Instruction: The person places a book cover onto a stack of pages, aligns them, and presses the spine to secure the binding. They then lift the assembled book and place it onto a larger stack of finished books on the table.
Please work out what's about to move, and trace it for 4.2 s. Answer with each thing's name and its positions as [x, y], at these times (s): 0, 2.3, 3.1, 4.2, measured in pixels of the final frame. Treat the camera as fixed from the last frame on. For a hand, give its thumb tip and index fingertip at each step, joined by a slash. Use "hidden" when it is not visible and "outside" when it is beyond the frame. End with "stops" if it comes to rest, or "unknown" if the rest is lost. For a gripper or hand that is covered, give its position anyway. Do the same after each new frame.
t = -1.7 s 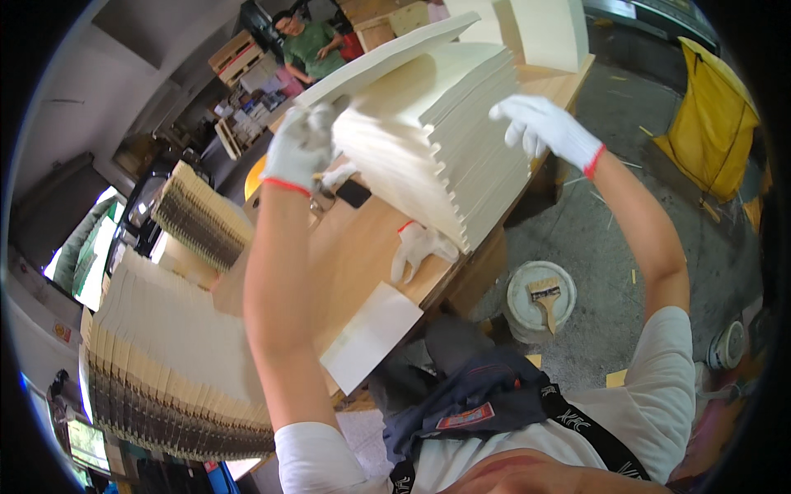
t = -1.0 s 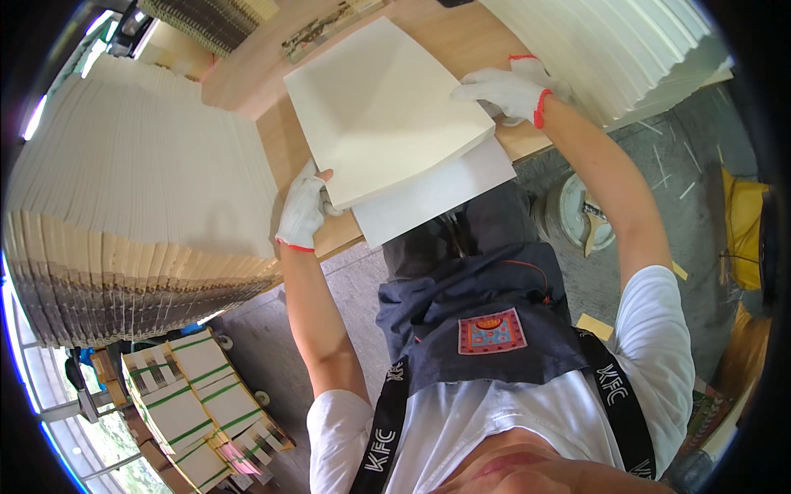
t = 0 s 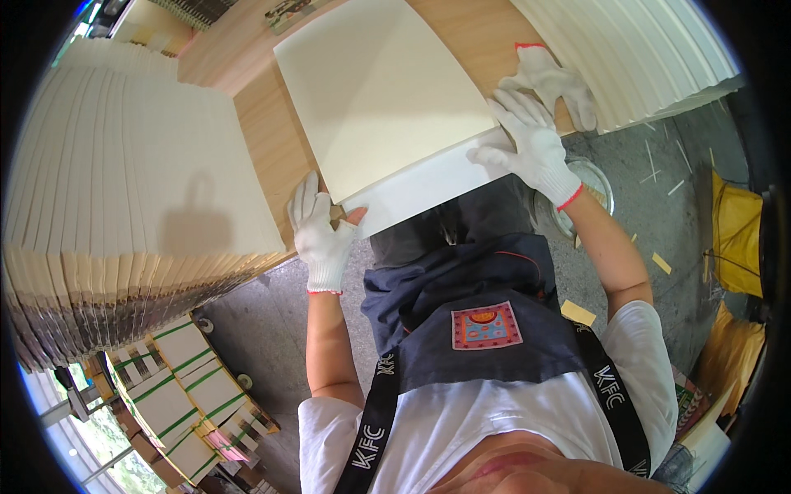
single white paper sheet: [426, 183] [426, 183] [426, 183] [448, 185]
left hand: [364, 210]/[329, 189] [363, 211]/[328, 182] [383, 216]/[363, 176] [379, 193]/[382, 172]
right hand: [480, 152]/[496, 98] [478, 152]/[496, 93] [482, 147]/[497, 92] [452, 134]/[486, 123]

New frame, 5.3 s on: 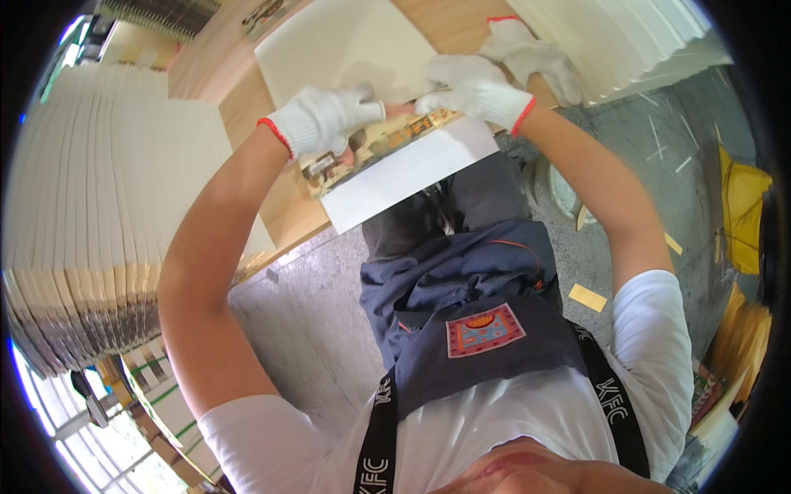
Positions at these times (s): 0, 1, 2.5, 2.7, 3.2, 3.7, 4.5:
bundle of white sheets with printed cover flap: [350, 72] [387, 71] [345, 62] [345, 69] [351, 76] [340, 59] hidden
spare white glove with red cuff: [529, 54] [325, 196] [514, 53] stops
left hand: [341, 153]/[400, 109] [390, 114]/[395, 95] [352, 136]/[411, 113] [392, 138]/[413, 118] [317, 172]/[325, 164] [292, 145]/[297, 142] unknown
right hand: [420, 108]/[439, 89] [337, 191]/[335, 177] [458, 121]/[436, 99] [483, 107]/[442, 101] [484, 98]/[449, 98] [402, 22]/[401, 46] unknown

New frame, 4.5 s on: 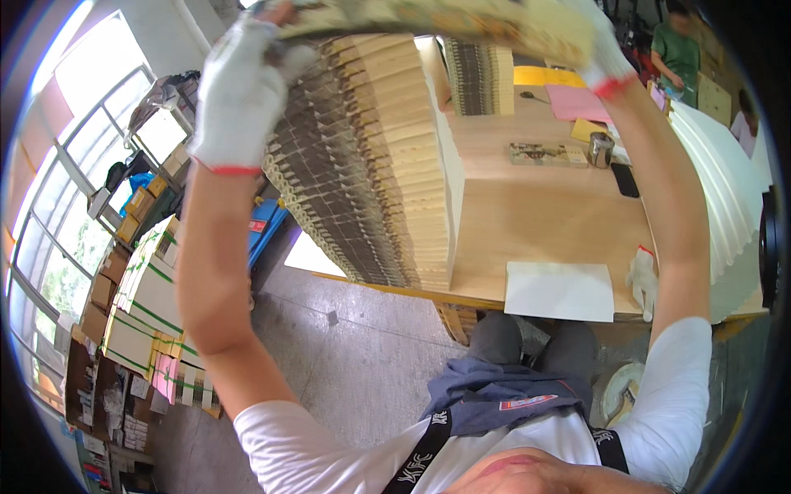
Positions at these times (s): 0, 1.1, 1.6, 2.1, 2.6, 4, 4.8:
bundle of white sheets with printed cover flap: [426, 17] [357, 5] [357, 5] [357, 5] [357, 5] [357, 5] hidden
bundle of white sheets with printed cover flap: hidden [740, 177] [740, 177] [740, 177] [746, 174] [576, 222] [562, 249]
left hand: [259, 29]/[276, 16] [313, 25]/outside [714, 213]/[718, 205] [733, 189]/[730, 197] [749, 185]/[732, 195] [521, 214]/[524, 206] [513, 303]/[504, 273]
right hand: outside [479, 22]/[473, 56] [624, 274]/[611, 286] [665, 308]/[655, 322] [760, 276]/[764, 255] [640, 250]/[626, 258] [602, 305]/[626, 277]

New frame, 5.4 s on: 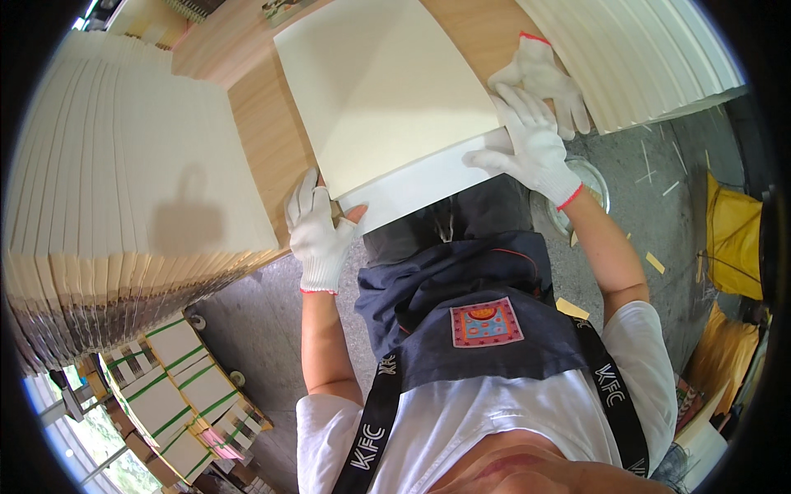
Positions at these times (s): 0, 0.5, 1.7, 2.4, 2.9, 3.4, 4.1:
bundle of white sheets with printed cover flap: [383, 90] [380, 92] [384, 92] [383, 87] [373, 79] [381, 75] [386, 60]
single white paper sheet: [420, 184] [420, 184] [420, 184] [449, 180] [439, 186] [455, 171] [455, 171]
left hand: [360, 208]/[322, 182] [363, 208]/[328, 181] [369, 207]/[337, 167] [375, 201]/[372, 191] [370, 177]/[354, 172] [365, 164]/[340, 168] [369, 158]/[428, 122]
right hand: [475, 157]/[496, 93] [474, 150]/[497, 87] [482, 143]/[500, 84] [486, 117]/[473, 101] [464, 125]/[464, 119] [455, 117]/[468, 109] [449, 110]/[464, 98]

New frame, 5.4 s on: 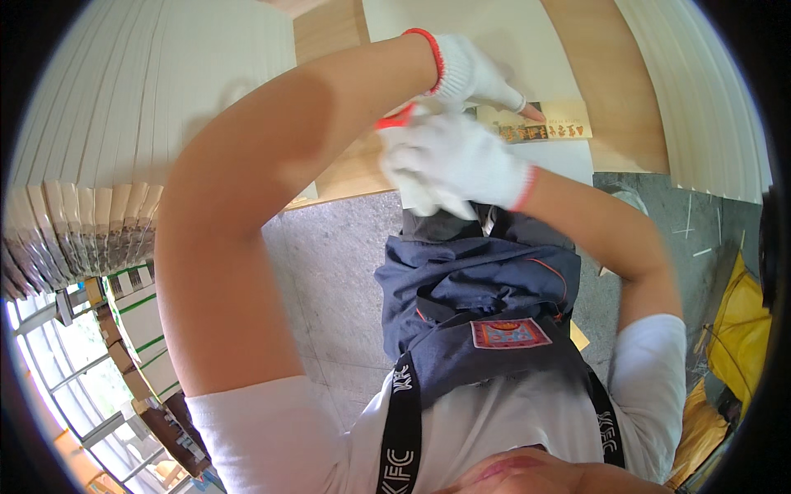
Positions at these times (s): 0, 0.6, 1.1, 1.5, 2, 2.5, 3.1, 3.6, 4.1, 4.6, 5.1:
bundle of white sheets with printed cover flap: [488, 37] [478, 38] [478, 29] [477, 47] [488, 39] [465, 16] hidden hidden hidden hidden hidden
spare white glove with red cuff: [414, 173] [519, 160] [639, 95] stops
left hand: [473, 107]/[522, 106] [464, 118]/[496, 100] [440, 107]/[494, 104] [476, 165]/[502, 140] [399, 109]/[404, 103] [368, 93]/[372, 86] unknown
right hand: [429, 175]/[411, 162] [515, 155]/[505, 147] [561, 129]/[561, 102] [587, 130]/[550, 112] [577, 108]/[554, 91] [535, 14]/[513, 10] unknown

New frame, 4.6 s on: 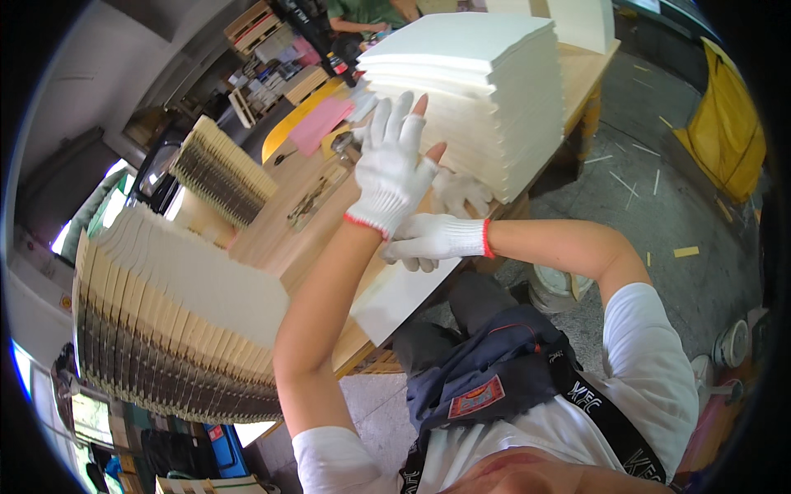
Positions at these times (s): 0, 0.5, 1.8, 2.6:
bundle of white sheets: [455, 40] [458, 38] [370, 196] [374, 257]
left hand: [433, 146]/[422, 99] [450, 88]/[455, 73] [302, 237]/[312, 227] [369, 324]/[345, 318]
right hand: [388, 253]/[401, 264] [461, 217]/[471, 234] [459, 143]/[438, 177] [428, 244]/[433, 217]

